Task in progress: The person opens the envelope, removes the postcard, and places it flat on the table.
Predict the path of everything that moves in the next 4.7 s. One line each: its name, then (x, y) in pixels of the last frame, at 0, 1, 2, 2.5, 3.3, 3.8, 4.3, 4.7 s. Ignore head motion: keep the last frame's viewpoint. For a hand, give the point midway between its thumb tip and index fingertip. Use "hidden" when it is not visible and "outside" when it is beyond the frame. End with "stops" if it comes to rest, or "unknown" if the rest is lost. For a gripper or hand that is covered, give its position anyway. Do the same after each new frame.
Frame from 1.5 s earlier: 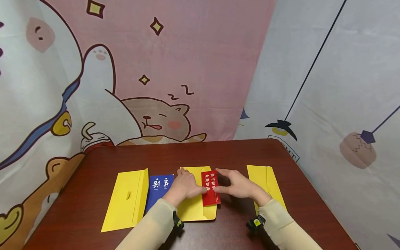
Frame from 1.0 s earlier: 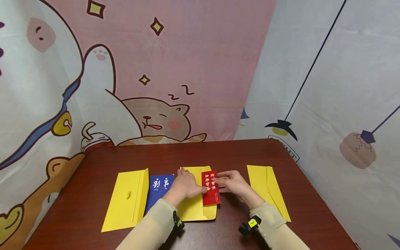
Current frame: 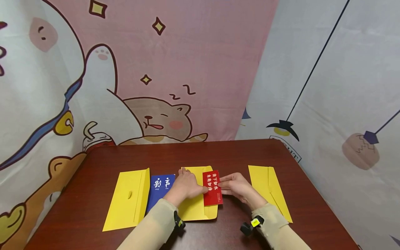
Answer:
red postcard with white characters: (212, 187) (221, 188) (233, 185) (235, 184) (232, 189) (236, 193) stops
right hand: (221, 183) (231, 182) (241, 180) (245, 179) (245, 183) (248, 183) (254, 183) (263, 184)

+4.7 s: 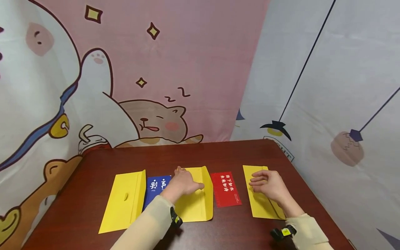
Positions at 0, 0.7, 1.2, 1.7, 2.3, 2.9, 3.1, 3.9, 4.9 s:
left hand: (199, 178) (233, 179) (259, 188) stops
right hand: (257, 182) (267, 179) (262, 187) (263, 192) (267, 194) (269, 194) (270, 194) (279, 192) (286, 195)

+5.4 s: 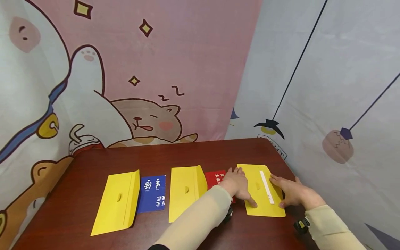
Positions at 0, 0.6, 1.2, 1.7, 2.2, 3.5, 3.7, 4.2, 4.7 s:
left hand: (256, 190) (264, 186) (265, 184) stops
right hand: (279, 193) (279, 192) (279, 193) (276, 193) (271, 190) (270, 192) (270, 191) (269, 192) (273, 192)

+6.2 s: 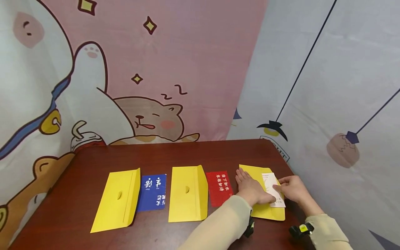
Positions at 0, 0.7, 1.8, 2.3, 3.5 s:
white postcard with gold characters: (273, 190) (278, 188) (296, 186) (297, 188) (290, 193)
right hand: (281, 185) (290, 183) (312, 181) (312, 183) (303, 189)

